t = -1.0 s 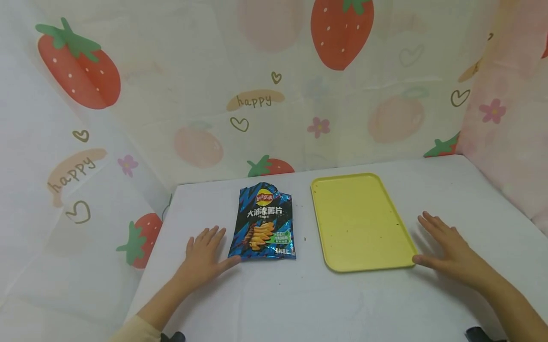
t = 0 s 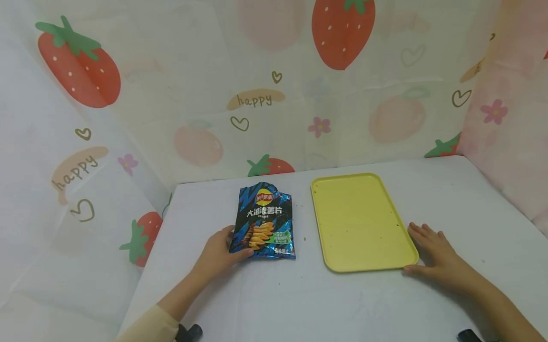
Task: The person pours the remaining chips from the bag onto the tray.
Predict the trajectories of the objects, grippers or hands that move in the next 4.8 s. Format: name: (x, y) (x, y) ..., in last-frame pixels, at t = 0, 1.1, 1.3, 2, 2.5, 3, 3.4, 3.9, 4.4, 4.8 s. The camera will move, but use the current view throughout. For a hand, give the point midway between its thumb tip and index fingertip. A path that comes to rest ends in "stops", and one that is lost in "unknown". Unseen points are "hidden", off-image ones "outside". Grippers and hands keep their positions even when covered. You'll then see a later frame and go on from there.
blue and black chip bag: (263, 222) (265, 220) (265, 219) (270, 209) (276, 201) (284, 189) (294, 181) (312, 177) (325, 176) (332, 177)
left hand: (242, 233) (240, 234) (241, 234) (242, 223) (244, 218) (250, 203) (256, 188) (268, 179) (281, 169) (286, 165)

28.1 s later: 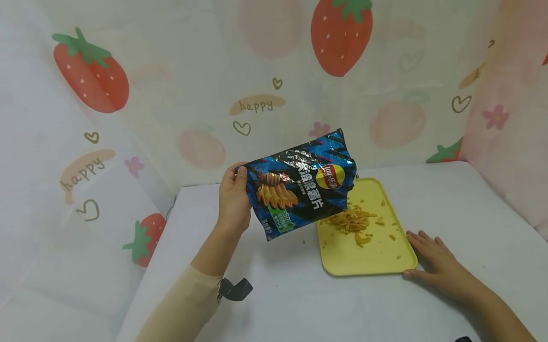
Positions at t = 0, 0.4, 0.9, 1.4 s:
blue and black chip bag: (299, 184) (296, 186) (279, 200) (269, 203)
left hand: (245, 165) (243, 165) (228, 184) (221, 190)

